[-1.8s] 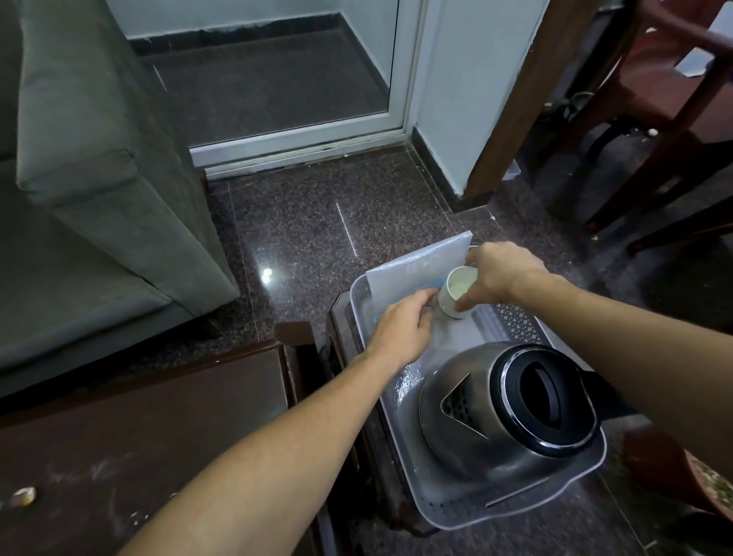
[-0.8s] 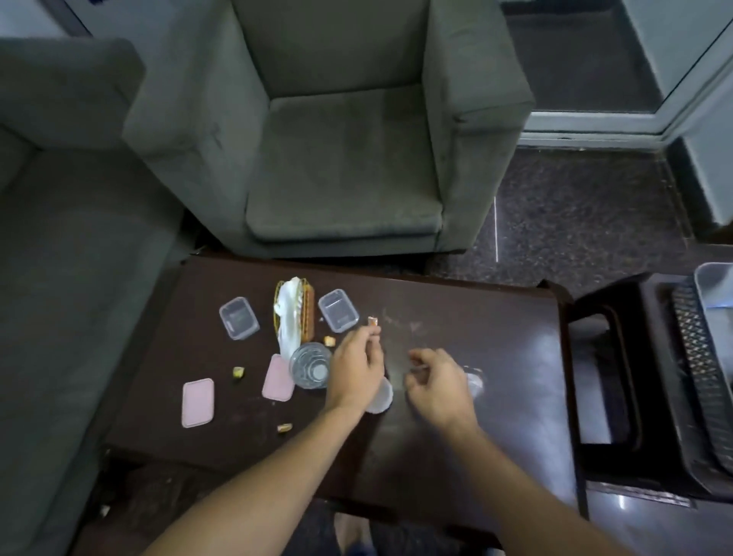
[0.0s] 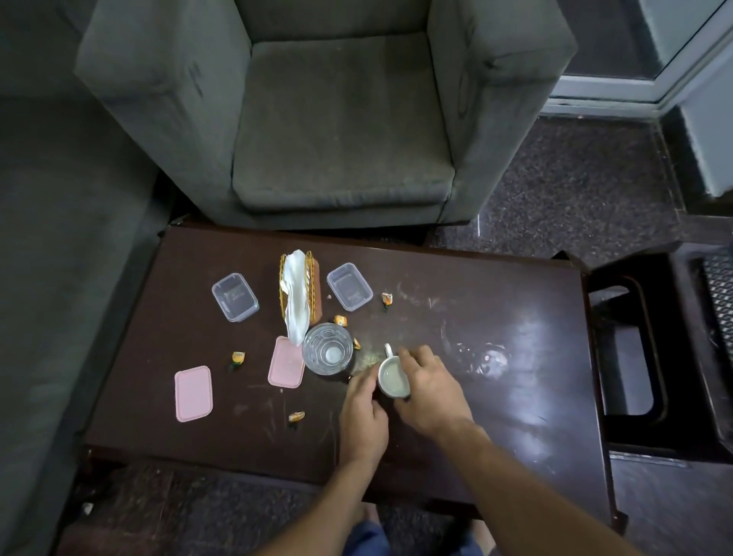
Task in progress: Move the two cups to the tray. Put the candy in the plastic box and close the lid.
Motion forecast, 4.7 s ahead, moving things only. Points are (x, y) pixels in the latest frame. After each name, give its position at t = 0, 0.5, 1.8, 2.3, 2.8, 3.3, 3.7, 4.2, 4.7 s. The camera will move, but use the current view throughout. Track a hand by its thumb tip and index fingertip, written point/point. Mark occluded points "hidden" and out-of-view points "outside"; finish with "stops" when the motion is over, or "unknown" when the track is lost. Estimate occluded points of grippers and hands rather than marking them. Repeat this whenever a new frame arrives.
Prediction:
white cup: (394, 377) (491, 338) outside outside outside outside outside stops
left hand: (368, 412)/(381, 367) (464, 365)/(468, 325) outside outside outside outside outside outside outside
right hand: (398, 397)/(400, 353) (475, 344)/(498, 339) outside outside outside outside outside outside outside

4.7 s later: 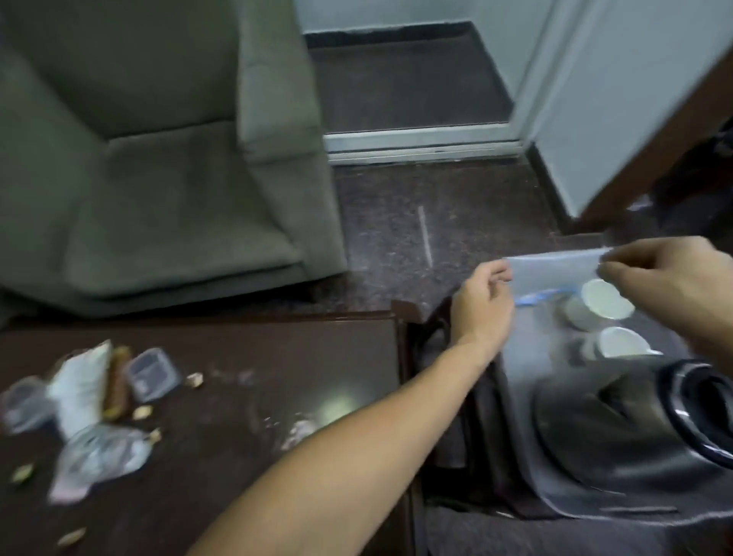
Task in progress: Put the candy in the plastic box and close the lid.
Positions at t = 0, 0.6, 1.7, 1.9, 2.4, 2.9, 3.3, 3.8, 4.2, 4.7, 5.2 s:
clear plastic box: (152, 374) (152, 374) (152, 374) (152, 374) (152, 374) (152, 374) (152, 374) (172, 386) (191, 454) (161, 476) (161, 476)
yellow-green wrapped candy: (155, 436) hidden hidden hidden (135, 371) (189, 467) stops
orange wrapped candy: (195, 379) (195, 379) (195, 379) (195, 379) (192, 379) (190, 379) (146, 367) (185, 452) stops
left hand: (494, 293)/(505, 274) (98, 403)/(113, 385) (65, 460)/(71, 449) (71, 462)/(80, 450) (52, 401)/(65, 391) (98, 396)/(108, 401) (96, 387)/(96, 398) (80, 384)/(88, 395) (31, 445)/(43, 448) (114, 521)/(117, 510) (112, 518)/(117, 504)
right hand: (604, 268)/(593, 268) (172, 420)/(168, 418) (143, 440)/(144, 425) (148, 432)/(153, 432) (139, 374)/(149, 371) (182, 378)/(200, 381) (138, 370)/(154, 365) (188, 387)/(192, 389) (208, 470)/(210, 473) (169, 432)/(174, 424) (138, 415)/(137, 407)

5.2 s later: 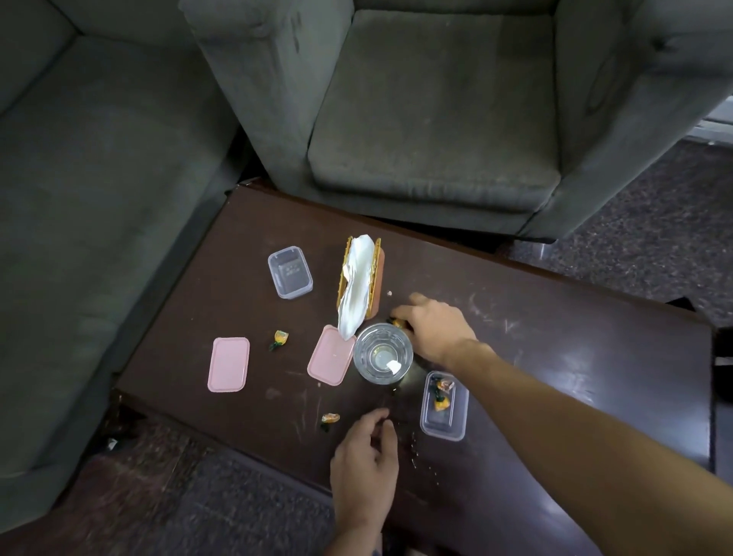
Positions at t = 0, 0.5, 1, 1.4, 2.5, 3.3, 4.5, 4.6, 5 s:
clear plastic box: (444, 406) (444, 406) (444, 406) (444, 406) (444, 406) (461, 420) (539, 437) stops
pink lid: (228, 365) (228, 365) (229, 352) (241, 369) (467, 412) (463, 416) (544, 435) stops
orange wrapped candy: (399, 323) (449, 410) (429, 422) (429, 422) hidden hidden hidden hidden hidden
orange wrapped candy: (330, 420) (330, 420) (330, 420) (330, 420) (330, 420) (330, 420) (330, 420) (330, 420) (309, 419)
left hand: (389, 424)/(389, 411) (345, 411)/(346, 398) (250, 349)/(209, 351) (256, 353)/(235, 368) (426, 401)/(436, 394) (446, 389)/(449, 385) (440, 421)/(445, 426) (389, 415)/(396, 421) (256, 352)/(265, 342)
right hand: (402, 327)/(392, 316) (444, 421)/(450, 403) (438, 458)/(435, 436) (366, 482)/(370, 454) (447, 414)/(490, 403) (439, 421)/(489, 412) (519, 446)/(581, 439) (502, 459)/(557, 444) (308, 417)/(322, 415)

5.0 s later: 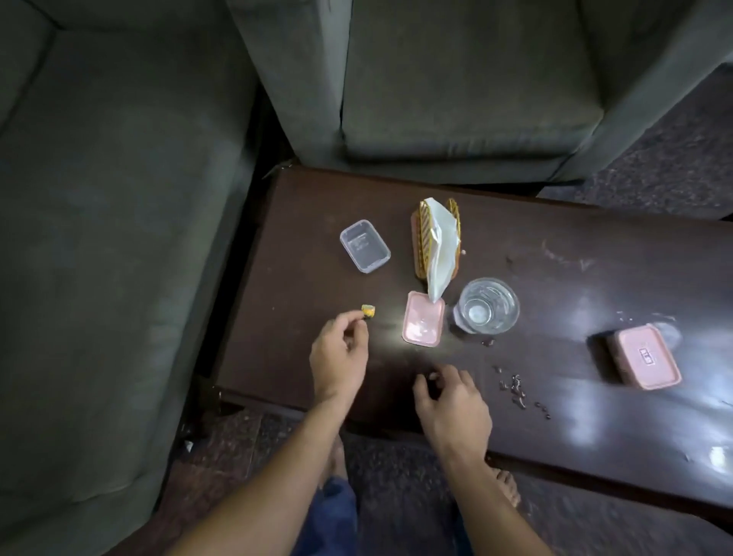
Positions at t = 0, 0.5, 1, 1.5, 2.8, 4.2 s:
clear plastic box: (364, 245) (364, 245) (364, 246) (359, 262) (356, 268) (363, 276)
pink lid: (423, 319) (423, 319) (423, 319) (423, 319) (416, 320) (364, 272)
orange wrapped candy: (433, 377) (357, 270) (277, 210) (277, 210) (277, 210) hidden
yellow-green wrapped candy: (368, 311) (368, 311) (368, 311) (368, 307) (357, 271) hidden
left hand: (360, 326)/(364, 316) (330, 248)/(331, 242) (338, 230)/(344, 237) (330, 257)/(334, 265) (322, 266)/(328, 262) (343, 261)/(347, 254)
right hand: (422, 377)/(431, 374) (384, 287)/(389, 279) (368, 254)/(378, 247) (365, 308)/(370, 311) (408, 348)/(408, 341) (359, 299)/(387, 268)

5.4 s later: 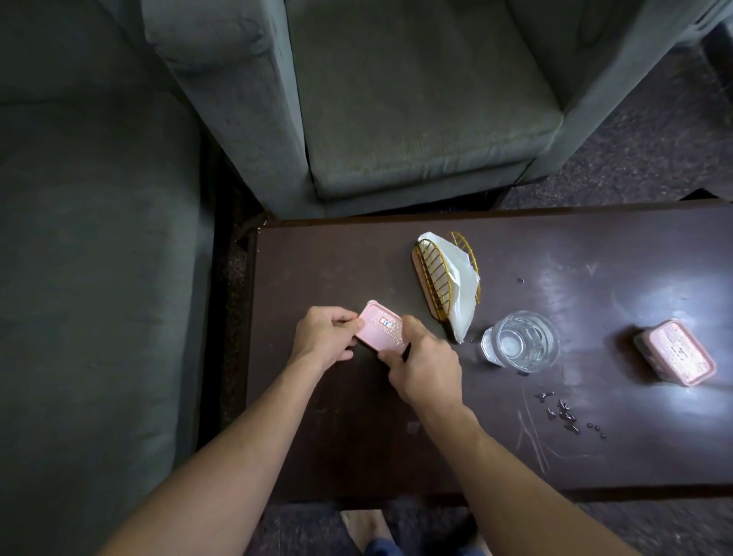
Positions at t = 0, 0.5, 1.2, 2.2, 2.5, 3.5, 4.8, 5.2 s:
clear plastic box: (672, 353) (672, 353) (672, 353) hidden hidden hidden outside outside
clear plastic box: (381, 330) (440, 409) outside outside outside stops
pink lid: (680, 351) (680, 351) (680, 351) hidden hidden hidden outside outside
pink lid: (381, 327) (440, 405) outside outside outside stops
left hand: (359, 321)/(358, 317) (407, 396)/(414, 393) outside outside outside outside outside outside
right hand: (384, 355)/(402, 331) (446, 442)/(455, 383) outside outside outside outside outside outside

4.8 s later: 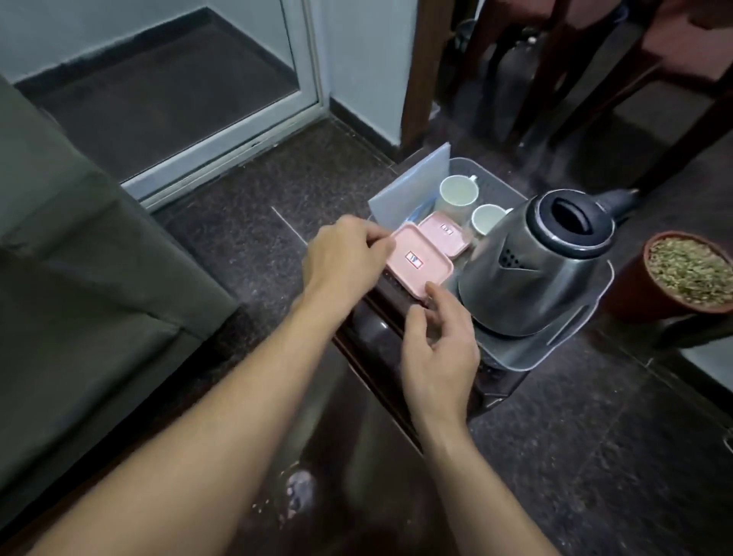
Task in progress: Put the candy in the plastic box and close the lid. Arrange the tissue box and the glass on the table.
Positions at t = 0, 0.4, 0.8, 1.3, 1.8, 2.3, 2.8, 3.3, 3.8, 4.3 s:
left hand: (394, 238)/(394, 232) (405, 234)/(402, 238) (398, 242)/(395, 241) (395, 231)/(391, 232) (221, 443)/(229, 437) outside outside outside outside outside
right hand: (418, 310)/(427, 284) (425, 269)/(424, 286) (420, 269)/(418, 291) (420, 270)/(424, 276) (267, 480)/(262, 466) outside outside outside outside outside

